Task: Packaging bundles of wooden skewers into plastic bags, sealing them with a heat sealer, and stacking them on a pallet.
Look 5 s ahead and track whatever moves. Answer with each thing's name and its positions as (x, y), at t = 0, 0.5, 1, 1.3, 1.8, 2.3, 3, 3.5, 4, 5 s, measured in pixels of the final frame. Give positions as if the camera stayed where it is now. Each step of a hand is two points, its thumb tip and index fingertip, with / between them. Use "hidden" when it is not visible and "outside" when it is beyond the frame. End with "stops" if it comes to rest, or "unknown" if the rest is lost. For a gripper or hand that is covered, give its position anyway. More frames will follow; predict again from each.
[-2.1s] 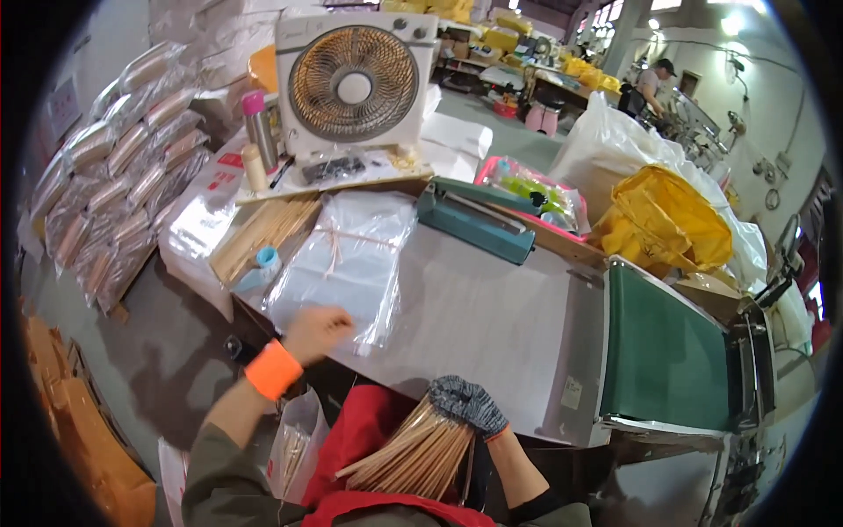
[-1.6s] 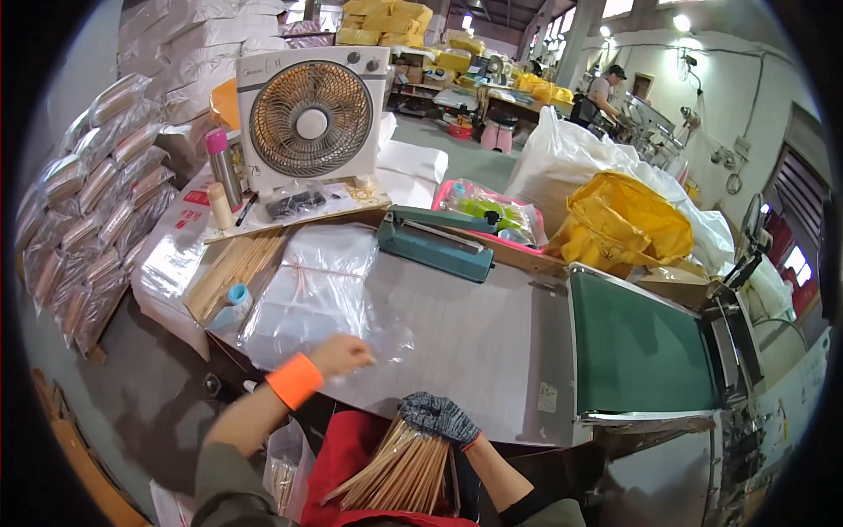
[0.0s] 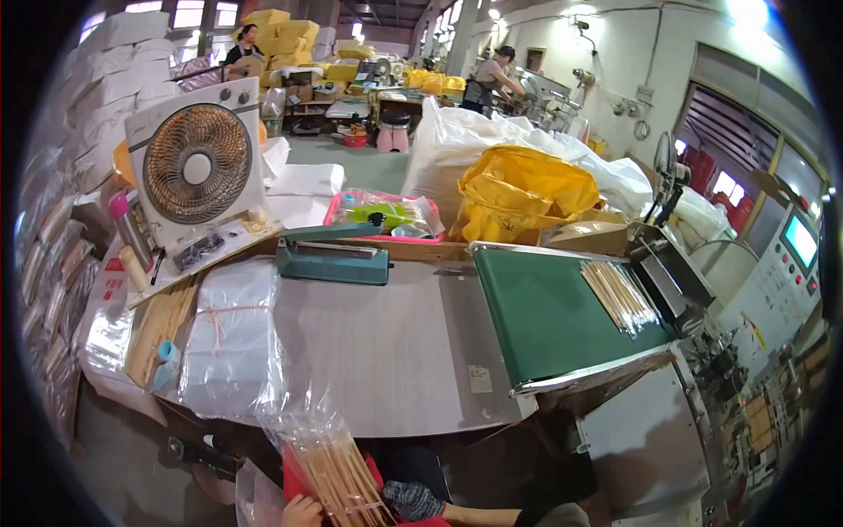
bundle of wrapped wooden skewers: (339, 480) (318, 313) (323, 301) (325, 357) (315, 367) (344, 349) (331, 317) (326, 336) (248, 525) outside
clear plastic bag: (323, 455) (318, 313) (325, 286) (327, 338) (313, 355) (345, 335) (332, 313) (326, 333) (241, 518) outside
large translucent plastic sack: (258, 497) (258, 497) (258, 497) (258, 497) (258, 497) (258, 497) (258, 497) (260, 508) outside outside
left hand: (321, 511)/(324, 505) (276, 314)/(282, 310) (281, 237)/(274, 233) (296, 291)/(292, 287) (328, 359)/(318, 324) (346, 310)/(349, 307) (285, 405)/(280, 396) outside/(259, 513) outside outside
right hand: (386, 492)/(378, 482) (364, 291)/(369, 293) (404, 256)/(394, 250) (426, 266)/(418, 259) (334, 325)/(318, 319) (379, 224)/(388, 210) (393, 249)/(393, 236) (346, 320)/(356, 299) (242, 490)/(229, 475) outside

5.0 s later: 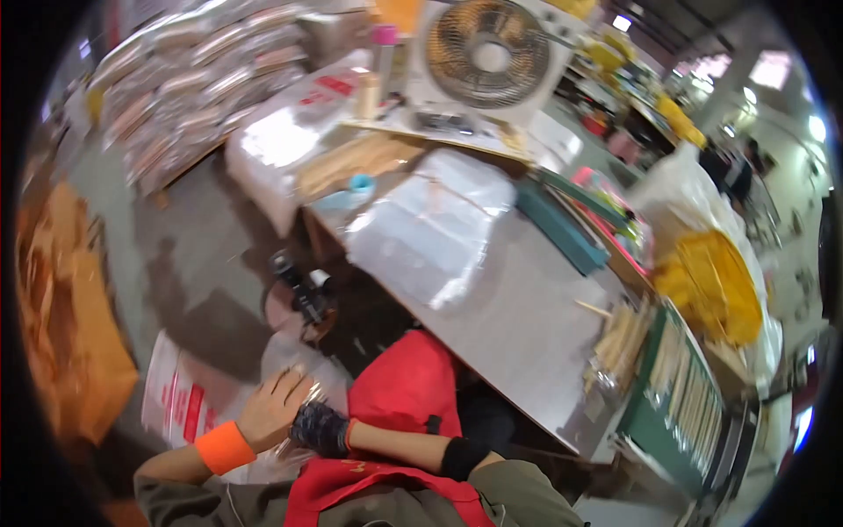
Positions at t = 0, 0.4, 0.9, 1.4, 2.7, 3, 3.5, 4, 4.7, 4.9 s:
bundle of wrapped wooden skewers: (619, 345) (619, 345) (613, 346) (593, 323) (528, 314) (530, 317) (528, 310) (528, 311) (530, 303) (539, 302)
large translucent plastic sack: (298, 395) (318, 395) hidden hidden (315, 370) stops
left hand: (301, 429)/(312, 414) (320, 368)/(317, 361) (507, 348)/(513, 336) (598, 323)/(593, 305) (527, 320)/(527, 293) (520, 318)/(519, 296) (523, 320)/(524, 291) (521, 317)/(524, 292) (532, 338)/(537, 297) (542, 329)/(549, 292)
right hand: (314, 437)/(308, 430) (538, 386)/(547, 369) (592, 386)/(609, 388) (583, 342)/(594, 348) (569, 306)/(569, 299) (563, 351)/(565, 352) (539, 340)/(555, 330) (542, 341)/(555, 332) (535, 340)/(551, 329) (542, 339)/(558, 328)

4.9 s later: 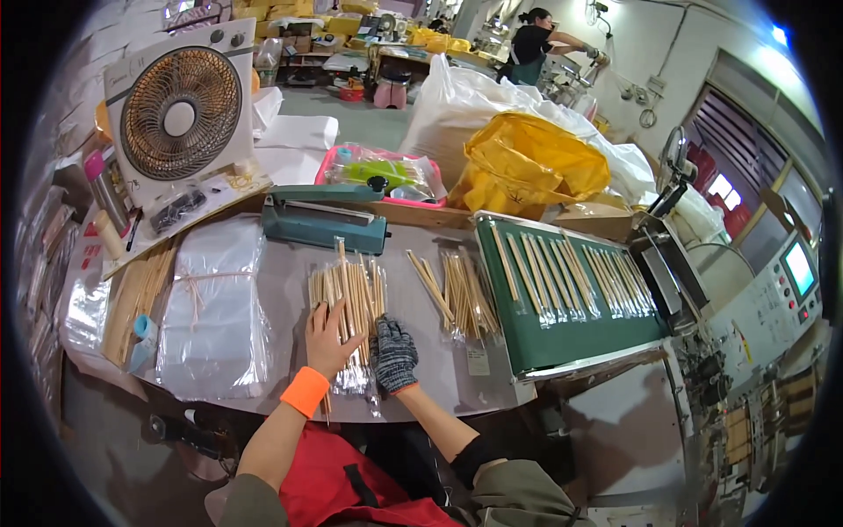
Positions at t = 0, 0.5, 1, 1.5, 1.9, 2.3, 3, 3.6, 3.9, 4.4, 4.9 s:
bundle of wrapped wooden skewers: (348, 310) (388, 302) (354, 328) (340, 339) (344, 331) (369, 337) (370, 326) (382, 323) (405, 324) (343, 401) (348, 472)
left hand: (360, 337)/(339, 301) (390, 315)/(379, 290) (360, 336)/(338, 308) (341, 349)/(319, 322) (333, 351)/(319, 324) (329, 360)/(317, 331) (341, 340)/(329, 311) (363, 330)/(333, 303) (352, 307)/(337, 293) (344, 416)/(299, 371) (355, 463)/(330, 424)
right hand: (374, 341)/(382, 319) (465, 296)/(475, 288) (387, 334)/(395, 313) (372, 345)/(385, 319) (373, 344)/(387, 315) (566, 268)/(580, 260) (552, 270)/(558, 266) (464, 263)/(483, 252) (476, 254)/(495, 262) (352, 405)/(368, 376) (346, 422)/(340, 374)

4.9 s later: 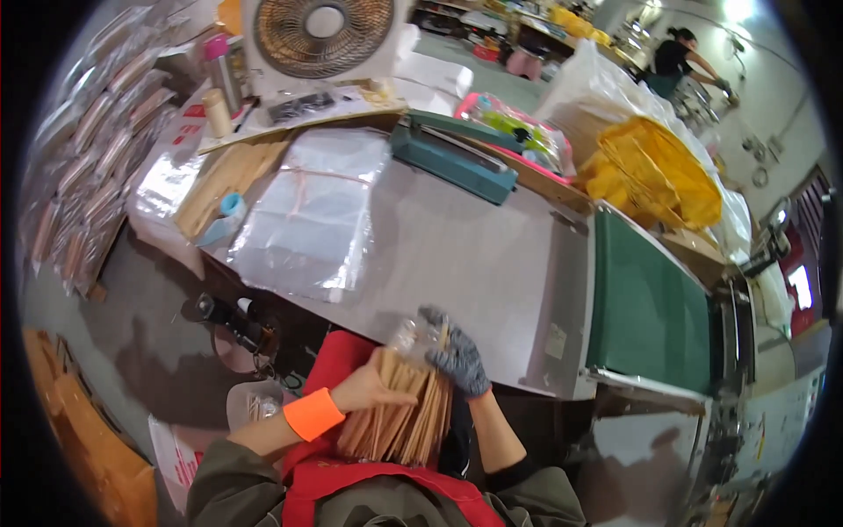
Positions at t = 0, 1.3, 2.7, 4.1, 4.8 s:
bundle of wrapped wooden skewers: (398, 406) (396, 412) (402, 383) (430, 255) (429, 226)
clear plastic bag: (314, 217) (364, 269) (414, 355) (432, 245) (435, 213)
teal heat sealer: (454, 157) (454, 157) (454, 157) (454, 157) (443, 144)
left hand: (409, 400)/(397, 354) (408, 343)/(404, 346) (361, 399)/(369, 399) (445, 263)/(435, 204) (446, 176)/(451, 180)
right hand: (422, 356)/(433, 308) (404, 374)/(395, 352) (424, 421)/(423, 410) (468, 242)/(467, 231) (494, 130)/(499, 117)

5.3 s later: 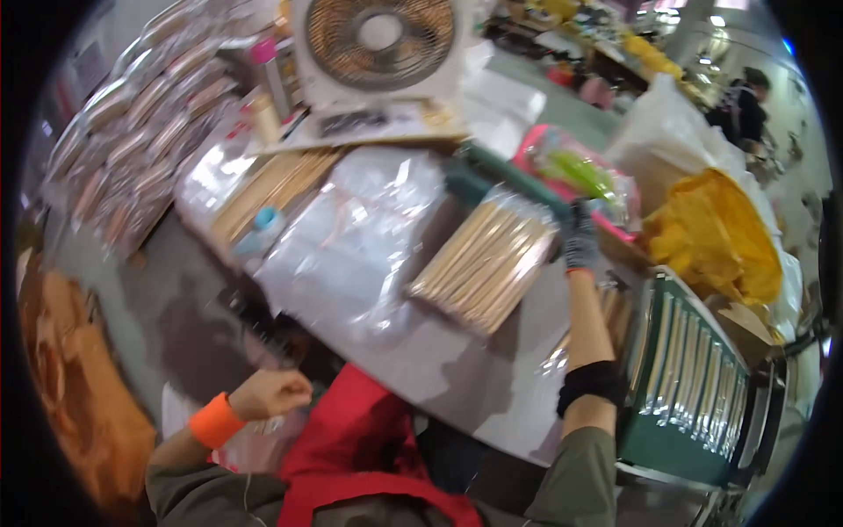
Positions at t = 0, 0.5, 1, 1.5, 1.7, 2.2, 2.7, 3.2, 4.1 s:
bundle of wrapped wooden skewers: (485, 263) (470, 280) (251, 415) (271, 424) (282, 410) (269, 434) (255, 459) hidden hidden
clear plastic bag: (487, 260) (471, 275) (248, 406) (270, 420) (283, 408) (269, 432) (256, 456) hidden hidden
bundle of wrapped wooden skewers: (599, 323) (599, 323) (599, 323) (599, 323) (599, 323) (599, 323) (599, 323) (608, 336) (558, 320)
large translucent plastic sack: (270, 441) (243, 447) (254, 469) (251, 453) (260, 444) (267, 444) (259, 442) (263, 409) (263, 409)
left hand: (307, 401)/(308, 392) (258, 446)/(252, 425) (246, 477)/(231, 448) (211, 459)/(210, 448) (221, 457)/(222, 453) (258, 397)/(252, 358) (235, 421)/(227, 421) (367, 387)/(366, 384) (541, 361)/(535, 322)
right hand: (570, 212)/(575, 199) (483, 284)/(496, 263) (258, 413)/(250, 383) (248, 442)/(243, 433) (243, 440)/(252, 437) (295, 486)/(275, 465) (277, 450)/(274, 442) (570, 352)/(598, 338) (529, 367)/(560, 348)

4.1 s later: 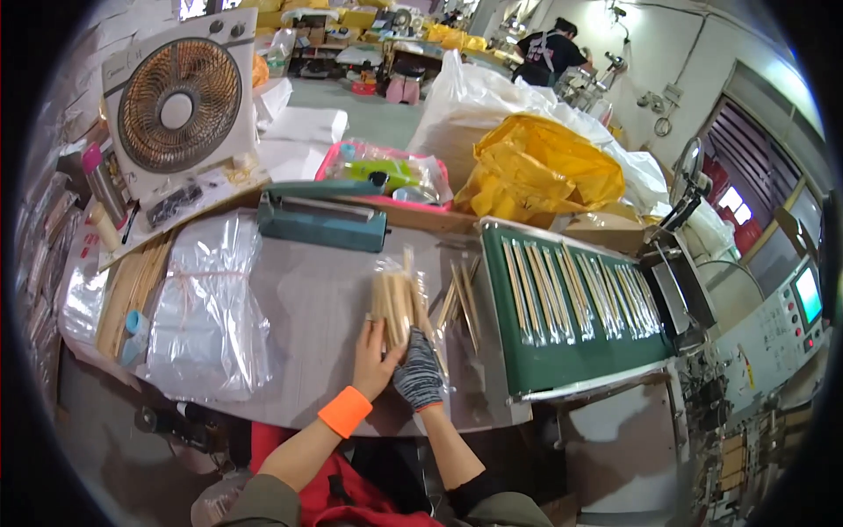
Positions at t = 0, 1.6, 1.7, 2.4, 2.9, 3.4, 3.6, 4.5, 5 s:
bundle of wrapped wooden skewers: (400, 310) (344, 344) (344, 344) (346, 343) (346, 343) (346, 344) (346, 344) (345, 342) (355, 347)
left hand: (401, 349)/(379, 321) (321, 364)/(307, 341) (322, 364)/(307, 341) (322, 364)/(308, 341) (322, 364)/(309, 342) (320, 366)/(307, 343) (333, 371)/(314, 341) (332, 369)/(316, 340) (321, 368)/(306, 340)
right hand: (396, 360)/(414, 331) (374, 355)/(377, 339) (375, 355)/(377, 338) (376, 353)/(378, 340) (376, 352)/(379, 339) (375, 354)/(378, 340) (376, 355)/(379, 339) (387, 358)/(405, 331) (533, 280)/(542, 266)

